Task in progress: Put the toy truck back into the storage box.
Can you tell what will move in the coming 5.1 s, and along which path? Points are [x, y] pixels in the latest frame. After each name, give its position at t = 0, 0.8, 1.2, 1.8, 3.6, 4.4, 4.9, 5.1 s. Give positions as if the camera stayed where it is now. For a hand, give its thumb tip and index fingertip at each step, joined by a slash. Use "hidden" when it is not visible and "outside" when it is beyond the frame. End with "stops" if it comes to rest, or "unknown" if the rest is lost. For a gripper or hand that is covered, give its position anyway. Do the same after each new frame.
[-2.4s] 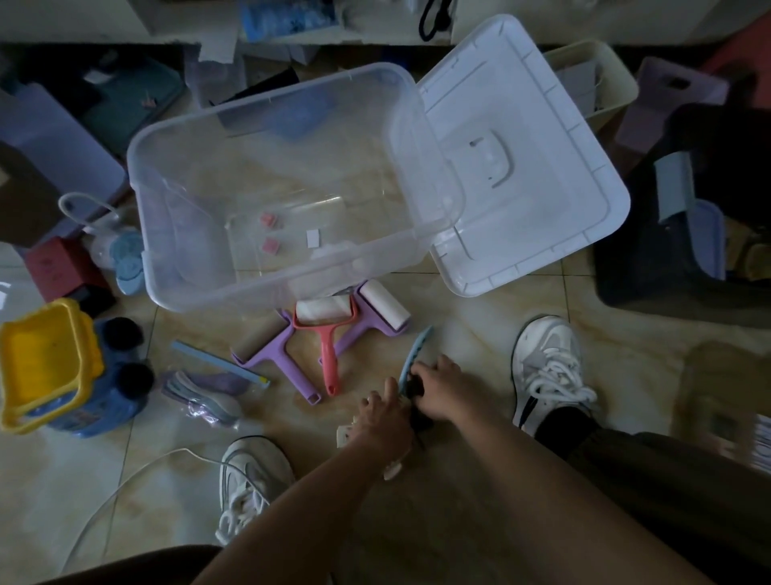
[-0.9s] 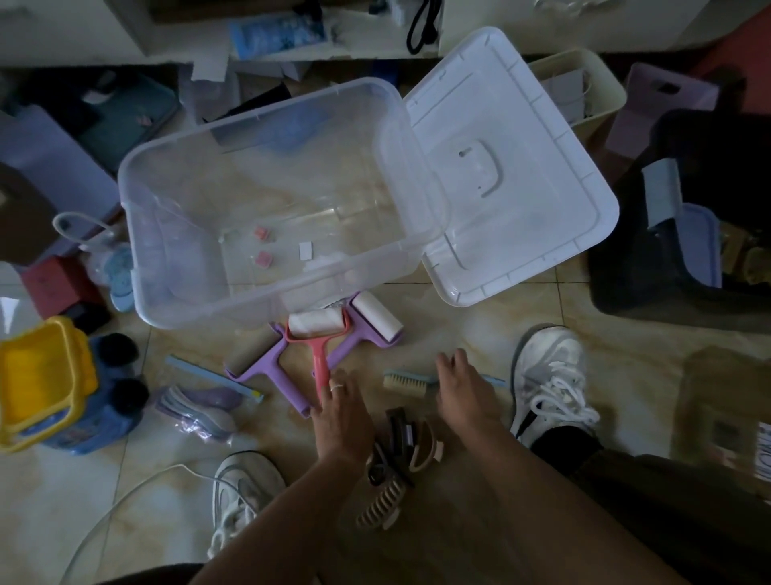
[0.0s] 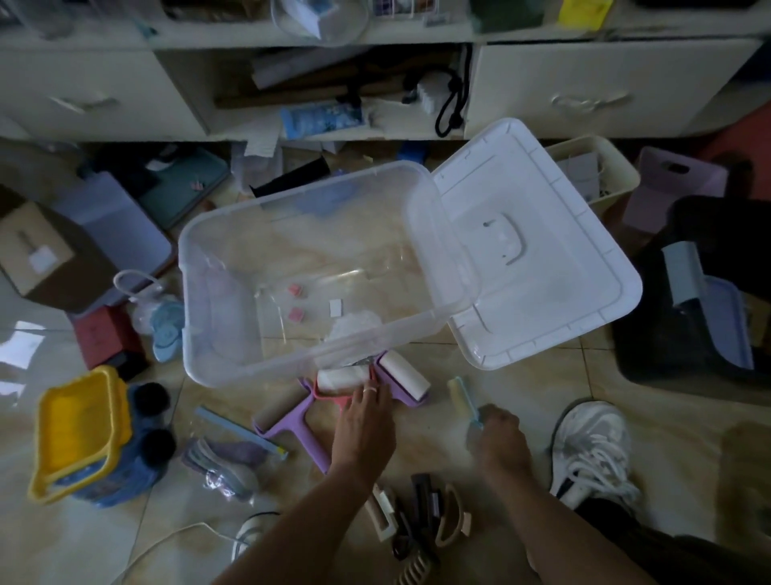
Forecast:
clear plastic storage box: [325, 273] [325, 273] [325, 273] [325, 273] [325, 273] [325, 273] [333, 267] [340, 263]
left hand: [383, 421]/[384, 393] [274, 321]/[272, 302] [311, 313]/[303, 273] [287, 287]/[293, 265] [211, 270]/[203, 258] [142, 255]/[146, 244] [257, 374]/[283, 343] [254, 363]/[285, 331]
right hand: [476, 422]/[480, 417] [342, 296]/[348, 298] [340, 300]/[345, 301] [332, 297]/[339, 297] [257, 318]/[264, 324] [268, 308]/[275, 317] [310, 350]/[311, 344] [311, 337]/[315, 336]

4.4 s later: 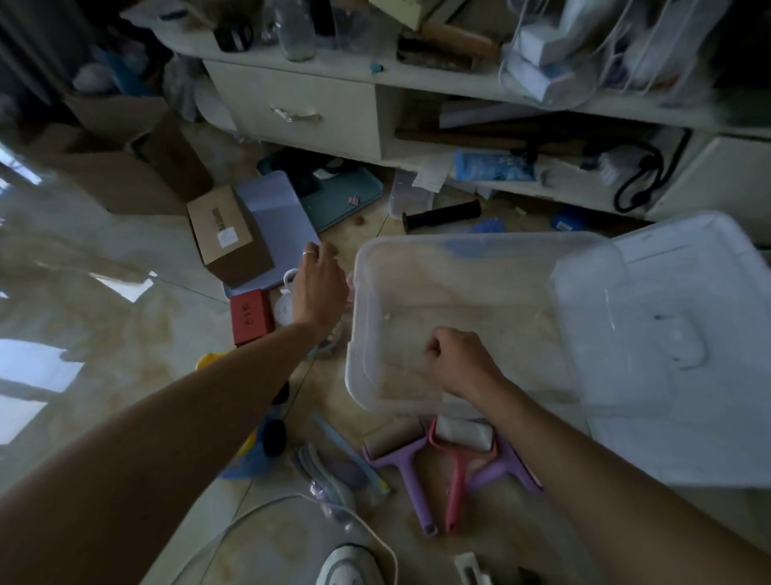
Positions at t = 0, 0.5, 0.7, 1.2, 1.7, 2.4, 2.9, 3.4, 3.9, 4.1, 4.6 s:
clear plastic storage box: [504, 326] [503, 324] [510, 322] [518, 318] stops
red and black carton: [252, 317] [252, 317] [252, 317] [252, 317] [252, 317] [253, 313] [245, 270] [368, 225] [418, 307] stops
left hand: [332, 265]/[335, 255] [404, 409]/[434, 386] [402, 397]/[441, 375] [411, 374]/[423, 350] [277, 389]/[260, 372] [274, 335]/[238, 322] [266, 288]/[231, 285] [388, 252]/[359, 221] [435, 328]/[413, 298] [435, 333]/[419, 301] [422, 330]/[428, 304]
right hand: [430, 347]/[433, 357] [471, 406]/[465, 397] [472, 393]/[470, 390] [466, 388]/[466, 376] [456, 390]/[464, 380] [407, 326]/[424, 353] [404, 312]/[415, 328] [395, 226]/[386, 250] [459, 345]/[465, 358] [465, 362]/[470, 371] [470, 383]/[475, 388]

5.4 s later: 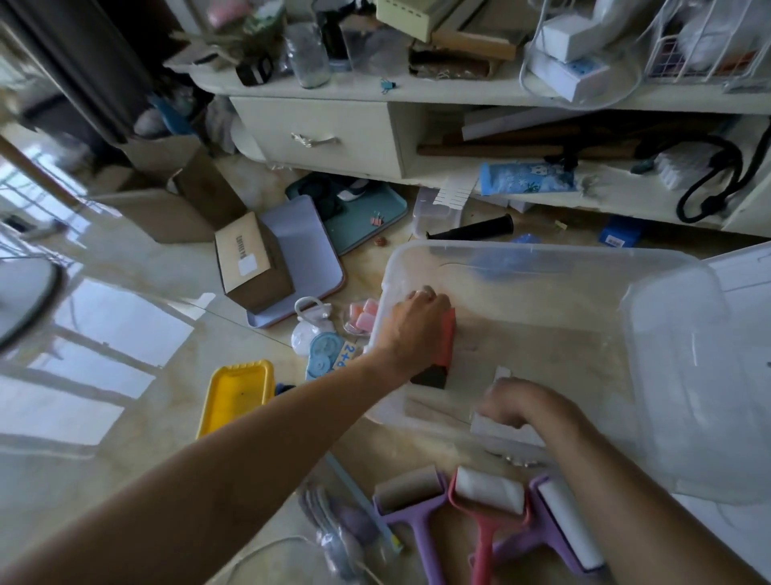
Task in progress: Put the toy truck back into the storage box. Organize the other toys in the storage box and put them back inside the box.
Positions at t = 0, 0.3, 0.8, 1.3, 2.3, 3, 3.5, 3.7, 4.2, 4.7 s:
yellow and blue toy truck: [241, 402] [241, 402] [241, 402] [241, 402] [241, 402] [234, 423] [180, 405] [160, 393] [381, 261] [540, 294]
left hand: [434, 315]/[443, 309] [327, 327]/[317, 309] [364, 356]/[327, 331] [363, 364]/[319, 336] [359, 352]/[314, 329] [272, 414]/[269, 403] [248, 396]/[227, 367] [233, 392]/[213, 347] [439, 300]/[444, 255] [563, 349]/[577, 309]
right hand: [479, 408]/[490, 408] [445, 384]/[459, 390] [456, 387]/[460, 393] [449, 392]/[454, 398] [449, 394]/[454, 402] [439, 385]/[446, 397] [422, 360]/[425, 376] [408, 335]/[410, 355] [474, 229]/[440, 248] [595, 299]/[559, 298]

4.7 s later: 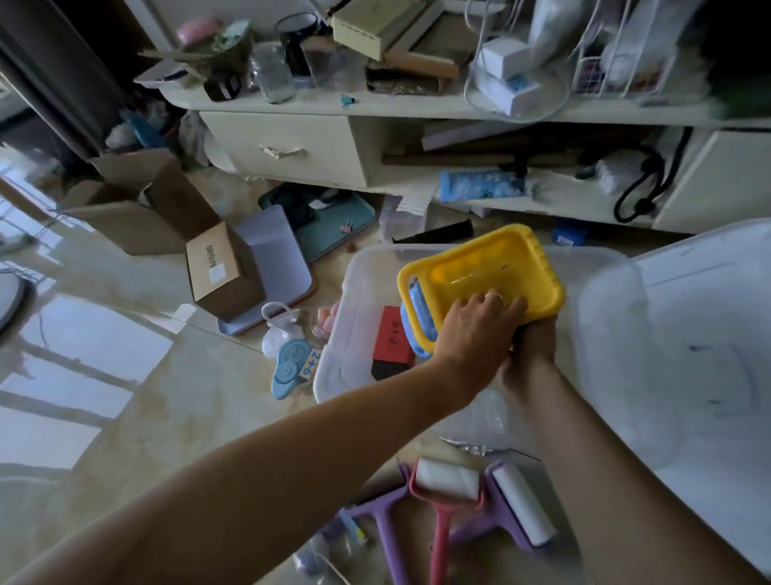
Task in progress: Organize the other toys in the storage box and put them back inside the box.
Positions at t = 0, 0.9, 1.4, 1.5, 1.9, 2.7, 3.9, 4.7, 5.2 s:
yellow and blue toy truck: [479, 289] [464, 324] [463, 321] [469, 326] stops
blue-lidded 2+6 toy container: [295, 367] [295, 367] [295, 367] [295, 367] [295, 367] [304, 354] [283, 324] [444, 373] [440, 380]
left hand: [501, 339]/[512, 302] [465, 348]/[467, 333] [471, 335]/[484, 304] [436, 291]/[453, 276] [269, 349]/[264, 335] [333, 357]/[288, 332] [312, 347]/[263, 293] [442, 416]/[426, 335] [436, 418]/[444, 341]
right hand: [529, 292]/[501, 293] [510, 352]/[501, 343] [511, 341]/[513, 339] [514, 339]/[526, 340] [464, 333]/[472, 324] [455, 323]/[446, 324] [360, 306]/[360, 318] [440, 371]/[435, 381] [439, 380]/[434, 379]

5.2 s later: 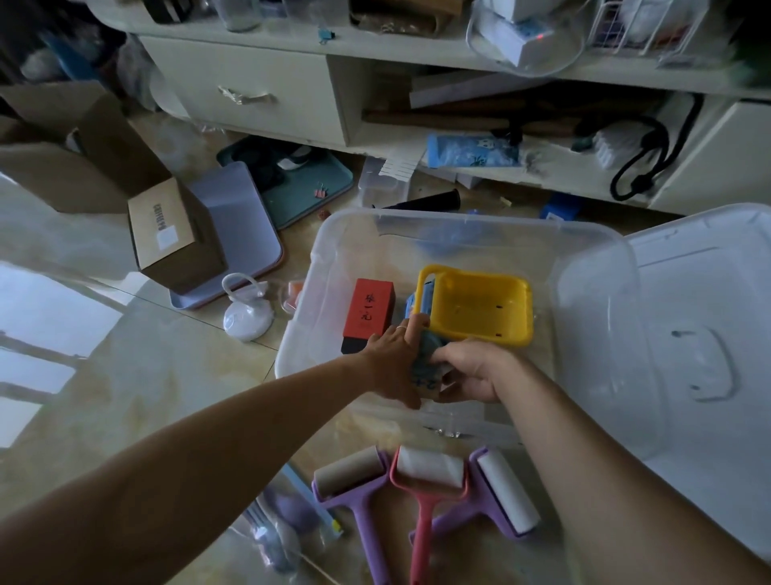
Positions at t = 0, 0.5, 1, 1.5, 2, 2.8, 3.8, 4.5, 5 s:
red and black carton: [367, 316] [367, 316] [367, 316] [367, 316] [370, 309] [373, 306] [393, 308] [386, 308] [379, 310]
blue-lidded 2+6 toy container: [428, 364] [429, 382] [422, 381] [410, 377] [392, 376] [384, 375] [382, 374] [363, 376] [361, 376]
left hand: [422, 405]/[431, 321] [408, 403]/[457, 325] [397, 405]/[459, 325] [390, 399]/[432, 308] [359, 353]/[356, 341] [374, 325]/[373, 304] [373, 310]/[390, 282] [370, 330]/[380, 296] [350, 358]/[361, 342]
right hand: [427, 364]/[421, 363] [434, 376]/[427, 377] [432, 376]/[429, 376] [425, 374]/[420, 374] [422, 385]/[412, 381] [414, 385]/[401, 360] [406, 386]/[397, 376] [401, 396]/[384, 369] [395, 369]/[386, 371]

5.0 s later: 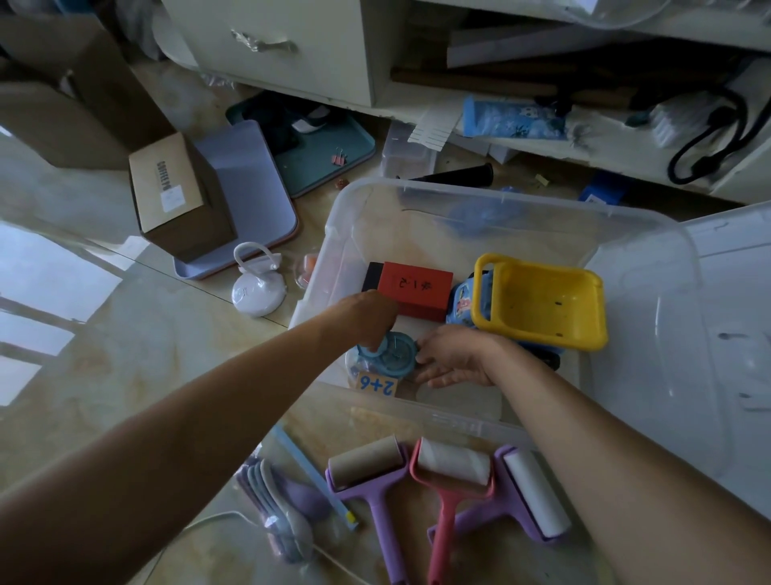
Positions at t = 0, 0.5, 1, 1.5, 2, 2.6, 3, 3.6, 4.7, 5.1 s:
blue-lidded 2+6 toy container: [383, 363] [380, 358] [380, 358] [379, 358] [374, 363] [371, 367] [368, 372] [367, 374] [447, 360] [452, 377]
clear tub of pink blocks: [306, 268] [306, 268] [306, 268] hidden hidden [297, 297] [271, 309] [248, 311] [361, 318] [385, 370]
left hand: [371, 342]/[382, 325] [352, 254]/[363, 257] [312, 297]/[299, 267] [322, 265]/[318, 236] [317, 278]/[305, 243] [308, 317]/[284, 253] [286, 341]/[258, 259] [263, 346]/[234, 251] [370, 360]/[351, 249] [387, 404]/[371, 307]
right hand: [421, 357]/[409, 358] [410, 327]/[407, 338] [396, 320]/[394, 316] [399, 350]/[406, 335] [392, 364]/[393, 364] [361, 387]/[389, 369] [358, 391]/[388, 372] [353, 395]/[379, 383] [451, 373]/[452, 364] [456, 396]/[455, 383]

